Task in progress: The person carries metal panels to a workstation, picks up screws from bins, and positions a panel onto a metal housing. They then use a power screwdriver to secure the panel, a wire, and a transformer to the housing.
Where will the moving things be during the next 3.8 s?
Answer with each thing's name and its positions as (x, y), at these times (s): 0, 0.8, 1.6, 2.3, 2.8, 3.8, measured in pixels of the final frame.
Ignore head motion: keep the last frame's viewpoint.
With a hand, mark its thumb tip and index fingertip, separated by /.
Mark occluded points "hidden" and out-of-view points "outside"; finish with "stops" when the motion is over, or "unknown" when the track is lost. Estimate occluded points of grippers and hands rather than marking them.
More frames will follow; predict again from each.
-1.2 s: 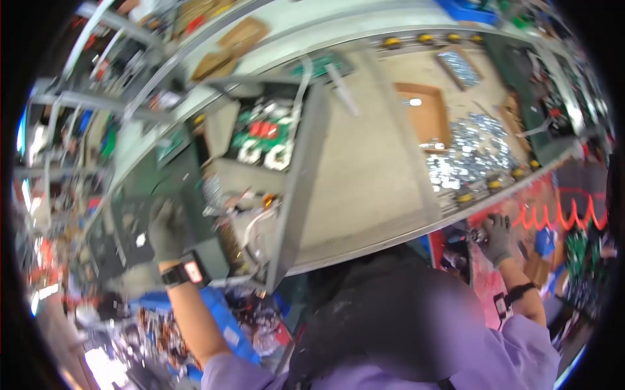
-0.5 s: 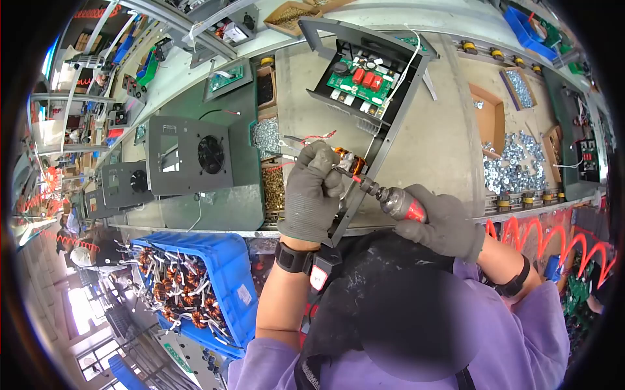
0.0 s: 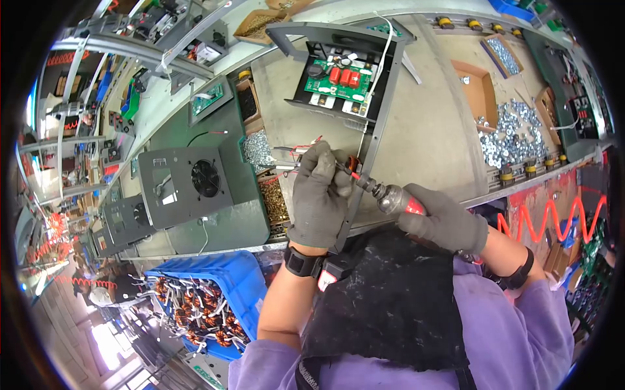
red and black power screwdriver: (395, 199) (413, 200) (421, 204) (423, 196) (408, 186) (403, 184)
copper coil transformer with wires: (350, 164) (345, 160) (357, 174) (352, 166) hidden hidden
small silver screw: (339, 165) (371, 173) hidden hidden hidden (347, 160)
small silver screw: hidden hidden hidden hidden (354, 146) (363, 156)
left hand: (317, 152)/(328, 146) (329, 174)/(334, 151) (337, 181)/(340, 164) (333, 165)/(341, 144) (347, 123)/(355, 135) (319, 159)/(330, 135)
right hand: (400, 222)/(401, 205) (410, 233)/(420, 197) (418, 233)/(429, 197) (421, 219)/(436, 182) (402, 210)/(418, 179) (403, 210)/(414, 181)

